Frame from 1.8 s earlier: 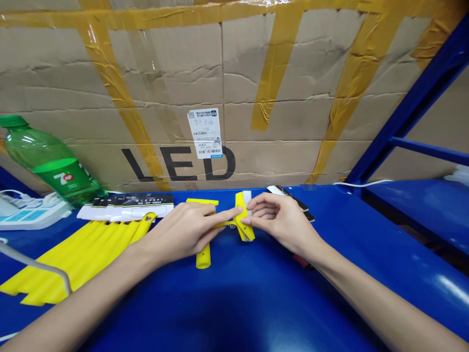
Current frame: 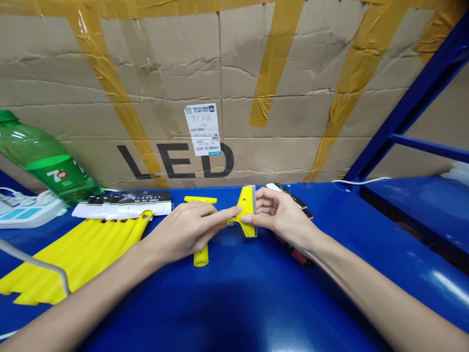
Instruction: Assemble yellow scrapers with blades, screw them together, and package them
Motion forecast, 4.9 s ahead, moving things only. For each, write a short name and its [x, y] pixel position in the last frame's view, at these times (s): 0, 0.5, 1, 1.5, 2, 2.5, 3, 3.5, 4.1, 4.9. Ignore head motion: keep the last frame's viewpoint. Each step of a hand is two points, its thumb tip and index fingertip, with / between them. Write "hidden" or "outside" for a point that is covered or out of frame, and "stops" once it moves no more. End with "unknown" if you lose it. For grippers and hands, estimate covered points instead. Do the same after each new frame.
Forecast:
yellow scraper: [229, 219] [224, 213] [220, 211] [189, 210] [175, 214] [188, 222] [189, 222] [186, 219] [191, 221] [208, 214]
yellow blade clamp plate: [247, 211] [248, 210] [245, 209] [212, 207] [201, 212] [214, 222] [216, 220] [211, 217] [216, 219] [228, 213]
small metal nut: hidden hidden hidden hidden hidden [214, 205] [215, 208] [210, 205] [215, 207] [228, 200]
right hand: [240, 223]/[247, 205] [241, 221]/[250, 204] [238, 221]/[247, 202] [242, 218]/[237, 216] [229, 219]/[228, 219] [223, 204]/[231, 210] [236, 208]/[240, 210] [236, 217]/[235, 221] [228, 218]/[236, 225] [231, 212]/[235, 204]

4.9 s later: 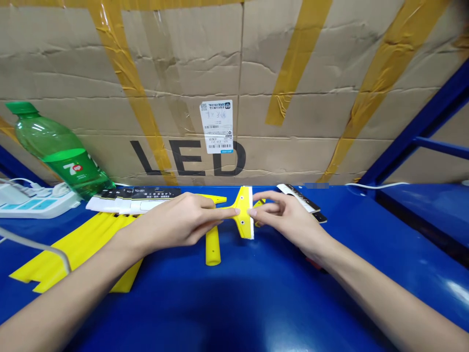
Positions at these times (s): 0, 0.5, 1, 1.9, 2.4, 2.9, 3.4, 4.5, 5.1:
yellow scraper: [222, 212] [225, 215] [226, 218] [186, 242] [187, 243] [187, 243] [188, 242] [186, 239] [192, 251]
left hand: [218, 219]/[238, 214] [197, 222]/[254, 226] [196, 228]/[253, 225] [214, 214]/[217, 191] [214, 215]/[216, 191] [215, 215]/[217, 193] [215, 217]/[218, 194] [209, 213]/[211, 192] [218, 225]/[225, 203]
right hand: [247, 211]/[250, 203] [245, 225]/[256, 215] [251, 221]/[254, 215] [251, 223]/[242, 225] [253, 227]/[246, 232] [254, 225]/[252, 230] [253, 227]/[251, 231] [248, 210]/[240, 213] [244, 219]/[242, 219]

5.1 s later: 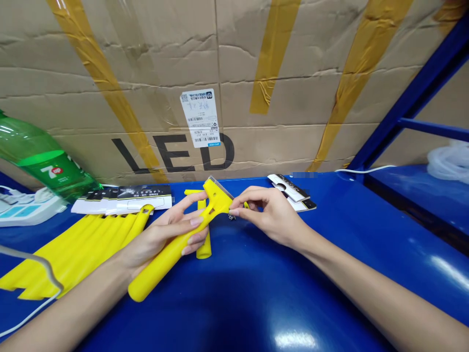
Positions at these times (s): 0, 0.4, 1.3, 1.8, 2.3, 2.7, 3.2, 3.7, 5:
yellow scraper: [177, 246] [176, 248] [173, 254] [172, 256] [172, 255] [171, 254] [167, 237] [168, 239] [179, 259]
left hand: [203, 219]/[212, 196] [201, 223]/[211, 201] [204, 229]/[211, 206] [205, 231]/[211, 210] [206, 227]/[209, 207] [205, 226]/[209, 204] [194, 209]/[193, 189] [195, 210]/[195, 190] [212, 232]/[213, 207]
right hand: [231, 211]/[229, 211] [230, 217]/[230, 197] [230, 225]/[239, 216] [229, 228]/[241, 218] [225, 224]/[235, 214] [227, 220]/[233, 209] [237, 210]/[233, 211] [236, 207]/[227, 213] [216, 213]/[229, 190]

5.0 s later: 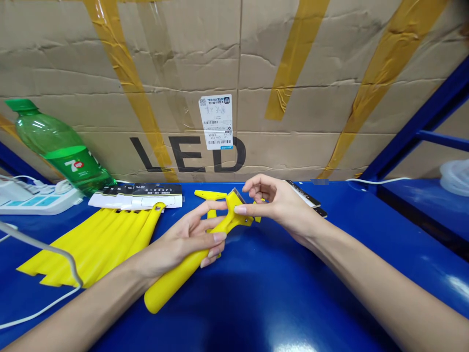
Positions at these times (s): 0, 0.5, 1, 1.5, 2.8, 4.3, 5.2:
yellow scraper: [195, 257] [195, 258] [195, 255] [211, 254] [195, 251] [189, 250] [195, 252]
red and black screwdriver: [313, 255] [313, 255] [313, 255] [308, 224] [317, 207] [300, 215] [295, 210]
small silver screw: [247, 221] [246, 220] [243, 214] [257, 209] [239, 206] [230, 206] hidden
small silver screw: hidden hidden [230, 200] [241, 197] [224, 198] [216, 195] hidden
left hand: [228, 233]/[228, 208] [230, 234]/[230, 210] [229, 225]/[227, 204] [242, 223]/[235, 202] [226, 218]/[221, 200] [219, 210]/[213, 198] [226, 212]/[213, 200]
right hand: [232, 214]/[244, 193] [233, 213]/[242, 192] [266, 193]/[272, 193] [298, 226]/[311, 226] [313, 211]/[313, 202] [298, 225]/[294, 213] [302, 210]/[298, 200]

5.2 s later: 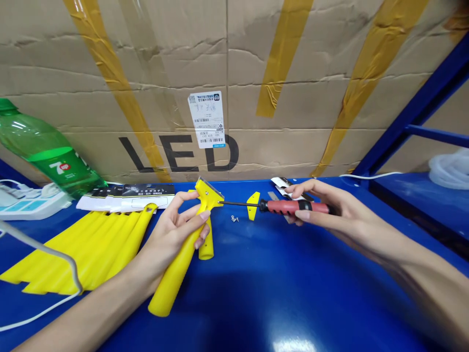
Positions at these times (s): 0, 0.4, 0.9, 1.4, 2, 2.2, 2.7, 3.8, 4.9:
red and black screwdriver: [282, 207] [280, 204] [278, 205] [284, 202] [283, 202] [281, 202] [277, 201] [277, 203] [279, 198]
right hand: [292, 207]/[289, 197] [291, 200]/[288, 195] [294, 193]/[286, 195] [292, 198]/[289, 197] [301, 191]/[298, 181] [300, 191]/[294, 182] [290, 199]/[290, 187] [296, 188]/[291, 199] [295, 198]/[292, 192]

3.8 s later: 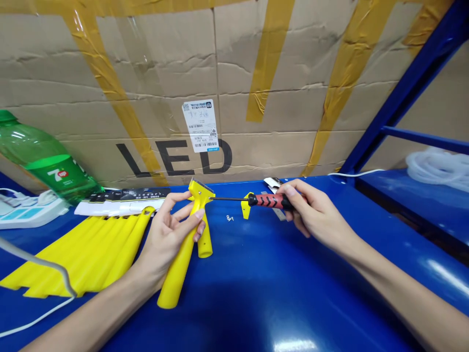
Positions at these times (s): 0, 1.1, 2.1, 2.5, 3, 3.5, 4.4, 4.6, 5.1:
right hand: [283, 186]/[279, 197] [281, 195]/[280, 190] [273, 210]/[275, 205] [281, 194]/[280, 185] [277, 202]/[277, 188] [276, 195]/[273, 193] [277, 198]/[277, 194] [284, 186]/[281, 196] [275, 212]/[273, 205]

